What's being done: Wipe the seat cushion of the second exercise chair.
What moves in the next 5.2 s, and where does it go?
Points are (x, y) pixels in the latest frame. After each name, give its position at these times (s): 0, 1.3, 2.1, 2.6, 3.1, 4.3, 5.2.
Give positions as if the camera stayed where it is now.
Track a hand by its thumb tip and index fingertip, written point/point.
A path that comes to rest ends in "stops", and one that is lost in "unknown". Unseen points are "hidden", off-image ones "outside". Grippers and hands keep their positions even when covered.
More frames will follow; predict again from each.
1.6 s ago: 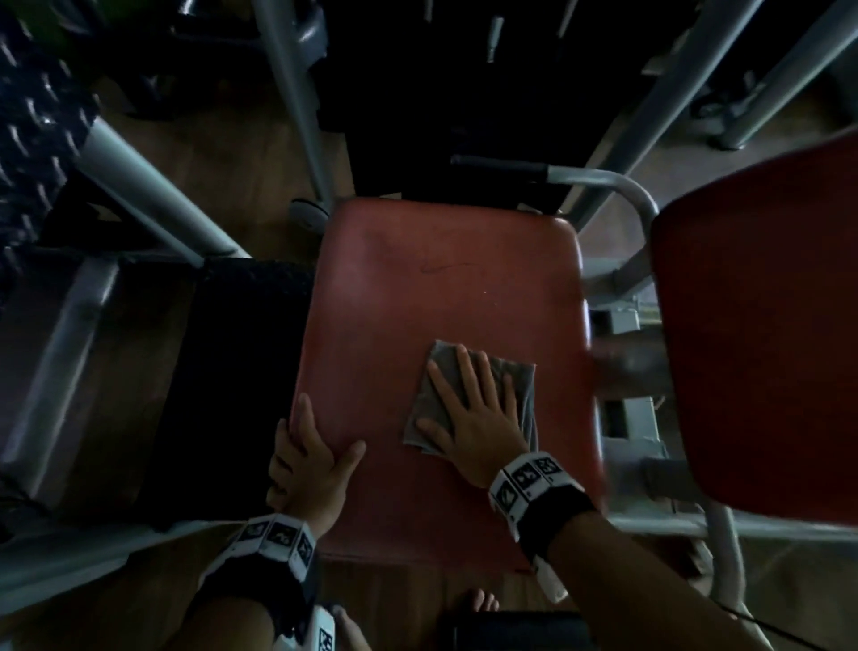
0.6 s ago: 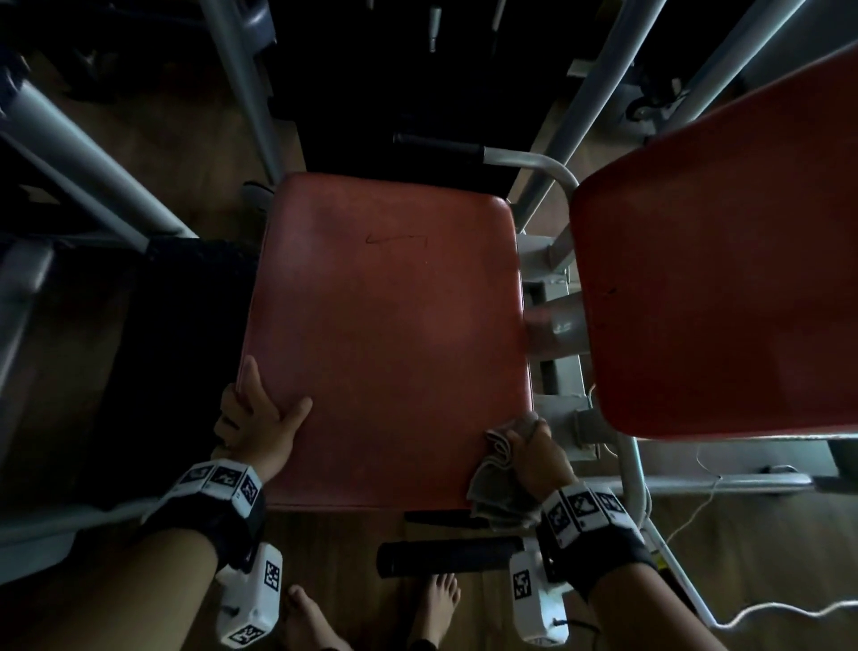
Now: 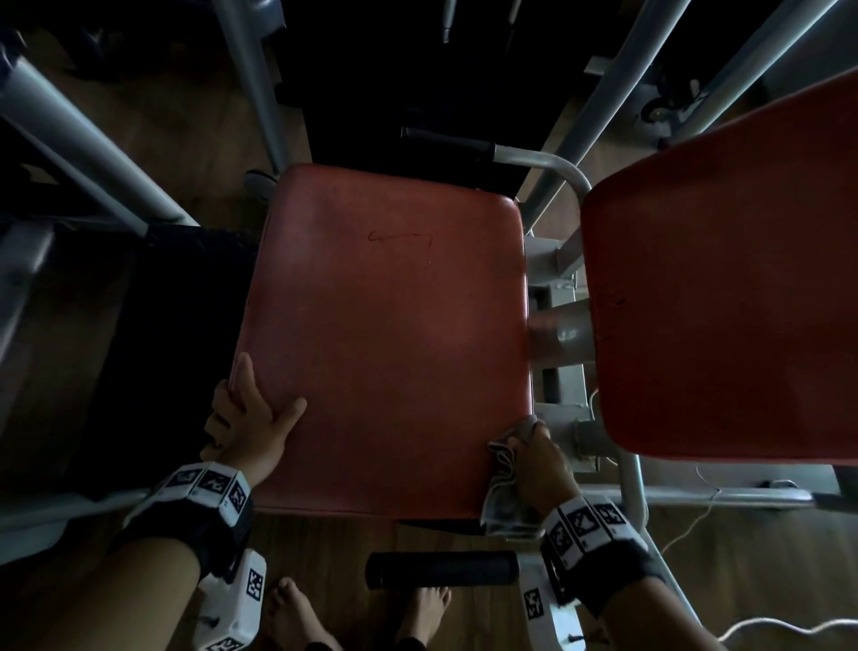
gray cleaning cloth: (508, 477) (511, 384) (506, 309) (502, 313) (497, 230) (449, 193) (395, 193)
left hand: (303, 396)/(240, 357) (357, 344)/(273, 261) (360, 343)/(275, 256) (360, 337)/(272, 253) (360, 337)/(269, 256) (358, 331)/(262, 255) (357, 331)/(258, 260)
right hand: (516, 438)/(525, 432) (511, 365)/(540, 337) (501, 300)/(535, 272) (491, 316)/(528, 283) (492, 224)/(525, 201) (428, 191)/(420, 164) (379, 185)/(366, 159)

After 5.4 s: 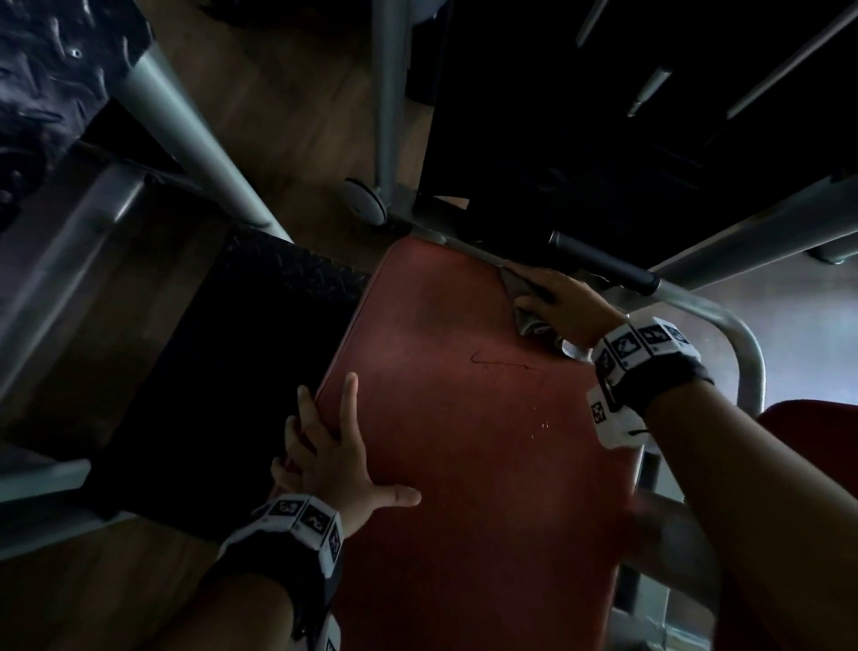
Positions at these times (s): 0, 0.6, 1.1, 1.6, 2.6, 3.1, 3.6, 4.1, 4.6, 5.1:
gray cleaning cloth: (531, 309) (483, 288) (442, 277) (436, 276) (530, 434) (537, 409) (531, 410) (505, 419) (520, 409) (524, 415)
right hand: (517, 298)/(508, 258) (465, 273)/(459, 240) (417, 259)/(414, 228) (402, 263)/(394, 230) (524, 449)/(545, 399) (537, 428)/(553, 373) (532, 433)/(546, 378) (505, 443)/(513, 388) (524, 422)/(538, 371) (534, 424)/(541, 377)

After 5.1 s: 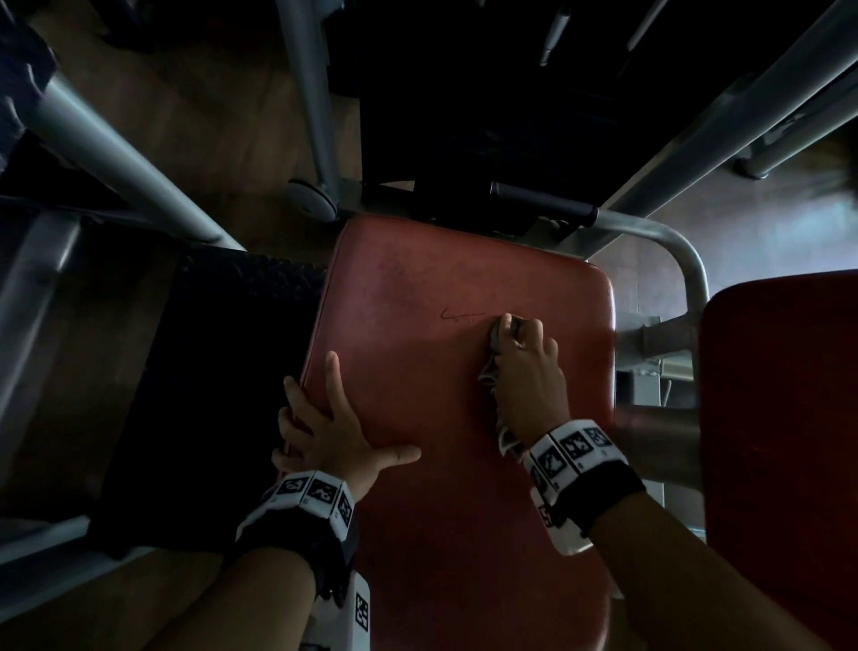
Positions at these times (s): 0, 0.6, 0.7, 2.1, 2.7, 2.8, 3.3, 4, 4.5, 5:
gray cleaning cloth: (499, 356) (476, 358) (474, 352) (443, 354) (526, 377) (536, 354) (414, 287) (381, 312) (383, 275) (369, 289)
left hand: (426, 449)/(324, 350) (427, 449)/(325, 349) (427, 449)/(324, 350) (424, 451)/(324, 352) (411, 441)/(321, 357) (388, 435)/(317, 360) (312, 448)/(300, 388) (421, 328)/(391, 275) (391, 267)/(371, 219) (384, 266)/(339, 221)
right hand: (509, 361)/(507, 317) (486, 380)/(481, 324) (485, 368)/(483, 312) (451, 376)/(444, 320) (505, 399)/(512, 349) (505, 361)/(522, 318) (372, 304)/(383, 254) (544, 374)/(599, 368) (539, 373)/(594, 380) (538, 365)/(566, 396)

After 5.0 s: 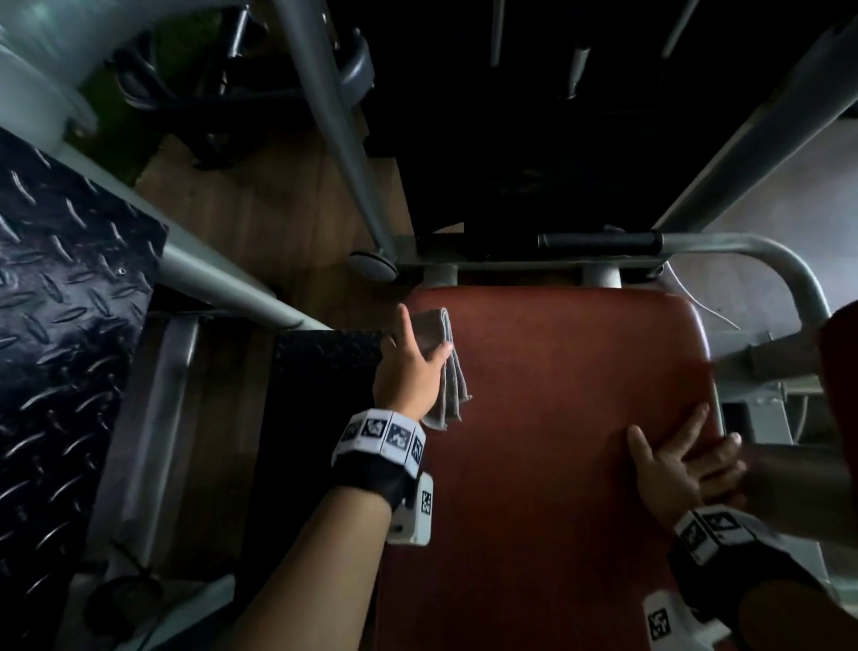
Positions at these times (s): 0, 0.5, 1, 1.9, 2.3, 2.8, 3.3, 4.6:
gray cleaning cloth: (436, 362) (432, 355) (430, 424) (420, 467) (417, 500) (407, 622) outside outside
left hand: (445, 340)/(398, 304) (434, 337)/(399, 297) (433, 407)/(393, 359) (427, 452)/(387, 398) (426, 486)/(386, 430) (417, 613)/(380, 544) (417, 648)/(386, 574) (407, 647)/(360, 613)
right hand: (625, 416)/(666, 440) (632, 417)/(701, 406) (630, 422)/(703, 406) (629, 420)/(700, 404) (635, 420)/(701, 413) (630, 423)/(704, 406) (648, 458)/(706, 420) (669, 501)/(716, 465)

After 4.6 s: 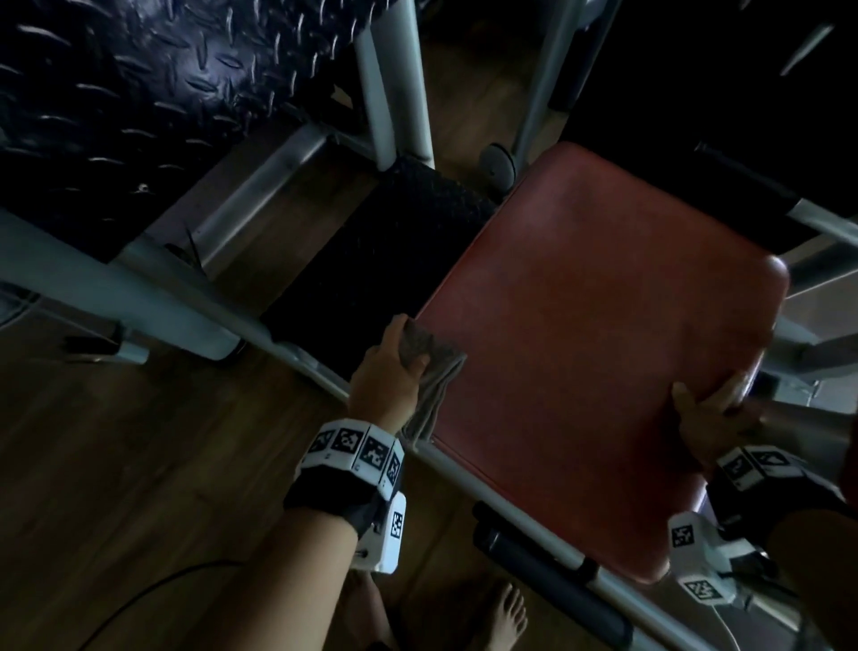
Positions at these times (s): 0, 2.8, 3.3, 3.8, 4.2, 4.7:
gray cleaning cloth: (428, 376) (432, 402) (450, 362) (467, 323) (512, 285) (569, 311)
left hand: (426, 351)/(402, 314) (462, 400)/(377, 369) unknown

